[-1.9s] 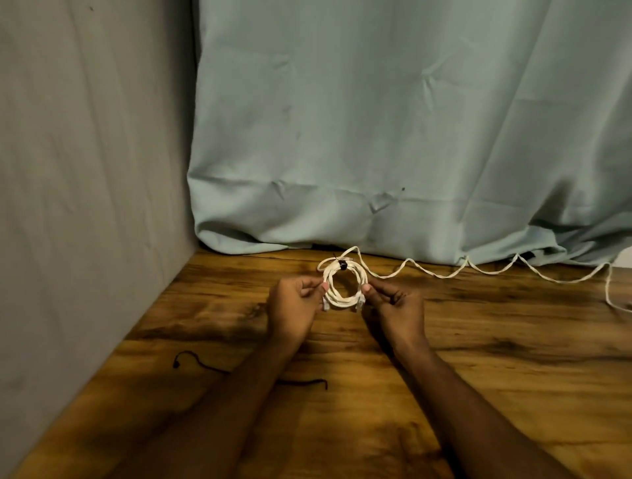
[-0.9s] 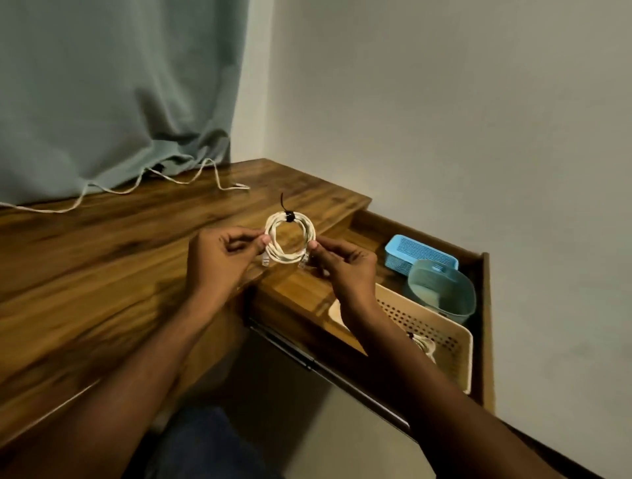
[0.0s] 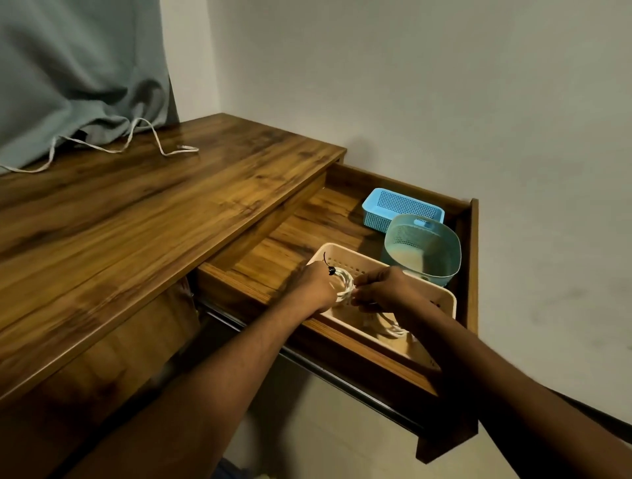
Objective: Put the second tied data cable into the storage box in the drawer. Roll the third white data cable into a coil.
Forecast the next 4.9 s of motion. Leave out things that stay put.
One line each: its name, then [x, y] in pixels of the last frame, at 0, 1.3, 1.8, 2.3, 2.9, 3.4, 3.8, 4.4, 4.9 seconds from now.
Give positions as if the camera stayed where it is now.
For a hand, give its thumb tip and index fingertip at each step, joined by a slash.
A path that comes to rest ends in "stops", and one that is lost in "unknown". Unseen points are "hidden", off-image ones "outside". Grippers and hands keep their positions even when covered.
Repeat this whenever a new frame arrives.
long white data cable: [89, 145] [89, 145] [89, 145] [50, 171] [35, 203] [14, 211] outside [13, 222] outside
left hand: [327, 289]/[325, 274] outside outside outside outside outside outside outside outside
right hand: [355, 295]/[353, 287] outside outside outside outside outside outside outside outside

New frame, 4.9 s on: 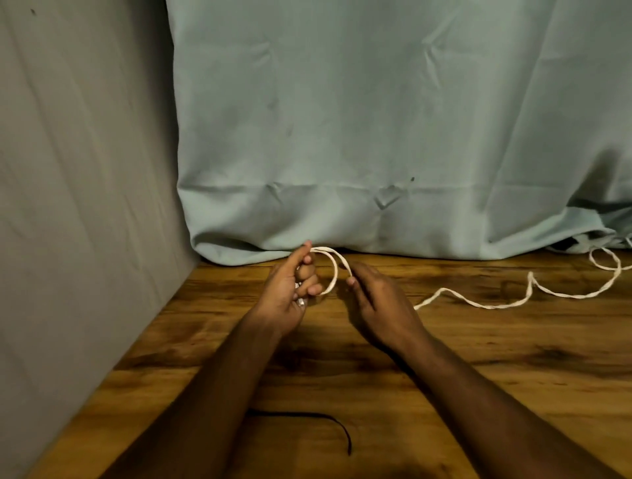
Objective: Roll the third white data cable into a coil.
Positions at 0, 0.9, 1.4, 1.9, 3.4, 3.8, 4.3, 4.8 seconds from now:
long white data cable: [439, 291] [442, 329] [357, 305] [356, 304] [352, 301] [366, 304] [349, 297] [292, 272]
left hand: [311, 242]/[307, 261] [337, 258]/[342, 293] [355, 268]/[352, 297] [358, 273]/[359, 295] [350, 269]/[357, 289] [369, 266]/[363, 296] [346, 267]/[340, 286] [276, 247]/[274, 260]
right hand: [349, 277]/[338, 271] [335, 282]/[334, 277] [356, 259]/[354, 269] [361, 259]/[356, 268] [340, 278]/[347, 263] [367, 255]/[366, 272] [360, 265]/[356, 276] [349, 298]/[342, 295]

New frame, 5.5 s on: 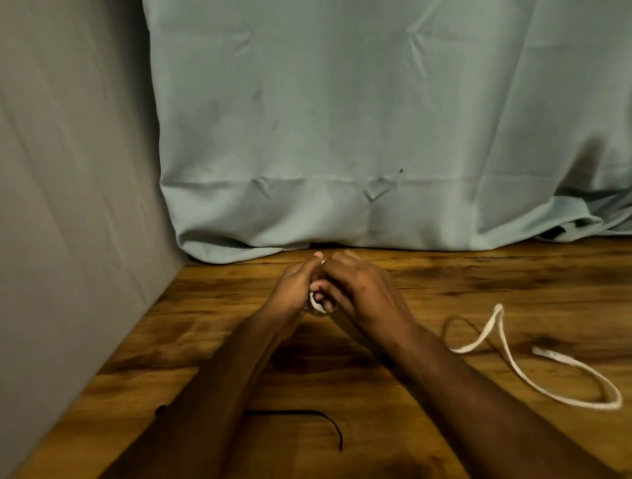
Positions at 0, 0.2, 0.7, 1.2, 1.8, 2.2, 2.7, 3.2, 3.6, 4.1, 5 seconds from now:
long white data cable: [318, 300] [335, 294] [335, 308] [299, 276] [279, 268] [315, 297] [332, 297] [341, 304] [349, 304] [335, 310] [264, 269]
left hand: [322, 253]/[329, 279] [327, 249]/[337, 286] [338, 250]/[339, 287] [293, 246]/[295, 258] [269, 236]/[275, 258] [313, 253]/[321, 273] [325, 257]/[343, 270] [339, 246]/[339, 286] [355, 261]/[349, 292] [348, 249]/[346, 302] [244, 246]/[249, 257]
right hand: [316, 280]/[317, 280] [325, 273]/[333, 258] [331, 264]/[325, 270] [334, 282]/[328, 278] [311, 300]/[301, 297] [305, 288]/[312, 278] [323, 275]/[324, 266] [334, 259]/[331, 266] [364, 246]/[351, 271] [346, 251]/[338, 274] [327, 296]/[317, 292]

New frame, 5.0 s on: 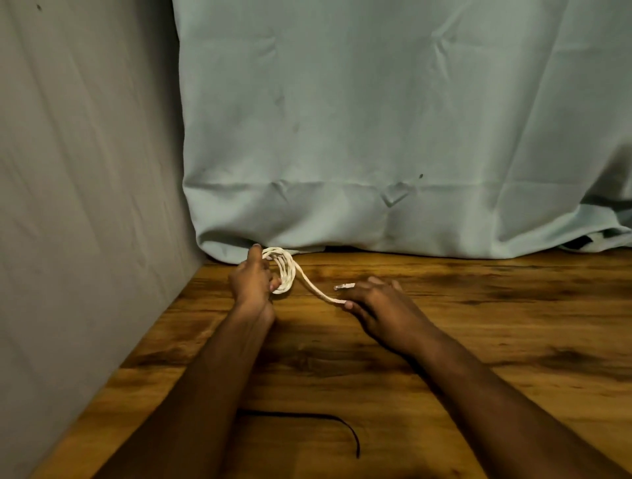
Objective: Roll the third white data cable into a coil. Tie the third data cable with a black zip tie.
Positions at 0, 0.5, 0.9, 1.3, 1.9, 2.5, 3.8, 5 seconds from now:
long white data cable: [281, 271] [333, 285] [348, 296] [353, 296] [336, 283] [348, 282] [361, 270] [379, 274]
black zip tie: [275, 414] [275, 414] [275, 414] [275, 414] [275, 414] [275, 414] [346, 309] [367, 269]
left hand: [263, 247]/[267, 258] [330, 246]/[337, 270] [339, 236]/[357, 278] [356, 248]/[358, 283] [309, 248]/[336, 272] [327, 276]/[330, 261] [355, 283]/[357, 273] [342, 268]/[354, 264]
right hand: [343, 300]/[334, 295] [326, 289]/[323, 275] [344, 271]/[361, 268] [369, 251]/[353, 293] [350, 265]/[330, 281] [358, 264]/[346, 275] [377, 254]/[365, 263] [391, 256]/[390, 256]

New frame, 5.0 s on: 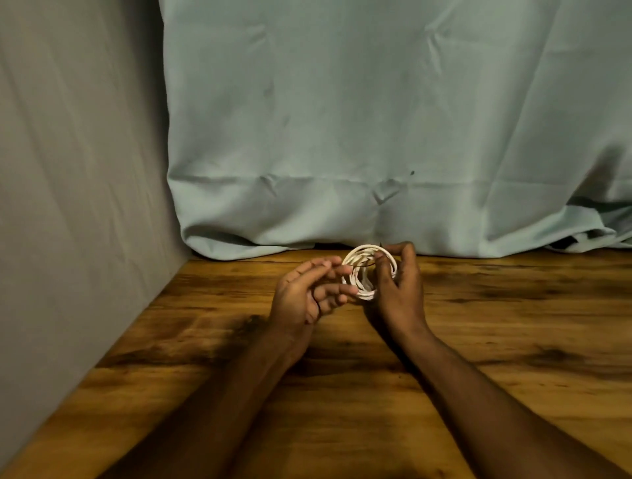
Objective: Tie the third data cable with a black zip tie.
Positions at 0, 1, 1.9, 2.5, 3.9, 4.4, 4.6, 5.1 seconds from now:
long white data cable: [368, 272] [339, 290] [319, 304] [328, 305] [332, 304] [330, 305] [327, 308] [323, 309]
black zip tie: [355, 267] [325, 294] [321, 307] [323, 272] [330, 270] [328, 272] [322, 276] [306, 297]
left hand: [330, 266]/[343, 262] [306, 247]/[309, 228] [316, 261]/[309, 256] [317, 263]/[313, 261] [325, 270]/[321, 273] [318, 272]/[316, 263] [320, 277]/[327, 268] [319, 274]/[321, 270]
right hand: [380, 254]/[380, 254] [352, 268]/[349, 260] [327, 282]/[323, 274] [331, 280]/[331, 279] [332, 279]/[336, 276] [331, 280]/[333, 280] [330, 282]/[329, 279] [328, 281]/[324, 279]

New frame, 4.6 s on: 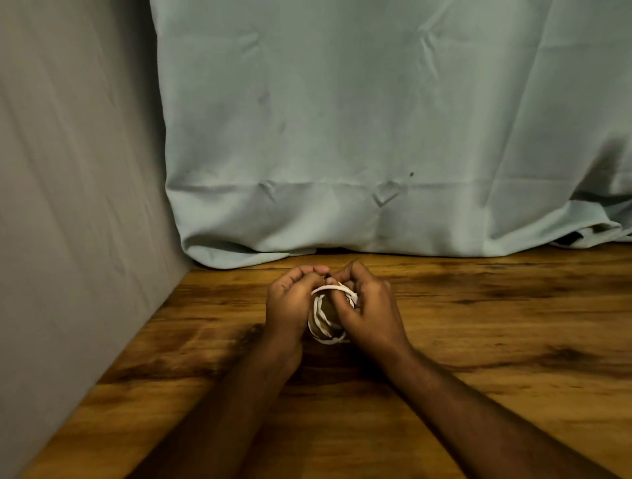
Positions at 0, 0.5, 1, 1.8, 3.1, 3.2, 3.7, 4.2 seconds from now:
long white data cable: [331, 314] [327, 315] [330, 315] [331, 314] [336, 322] [336, 323] [342, 308] [340, 289]
black zip tie: [325, 281] [310, 303] [314, 304] [327, 297] [327, 285] [318, 274] [330, 254] [355, 232]
left hand: [322, 282]/[329, 273] [322, 279]/[324, 276] [315, 277]/[318, 274] [322, 274]/[325, 272] [324, 269]/[326, 267] [307, 257]/[312, 257] [357, 304]/[354, 292] [337, 266]/[342, 270]
right hand: [333, 287]/[332, 284] [331, 286]/[327, 284] [335, 289]/[331, 285] [333, 286]/[328, 283] [330, 277]/[323, 283] [328, 278]/[322, 285] [348, 263]/[335, 276] [361, 250]/[347, 263]

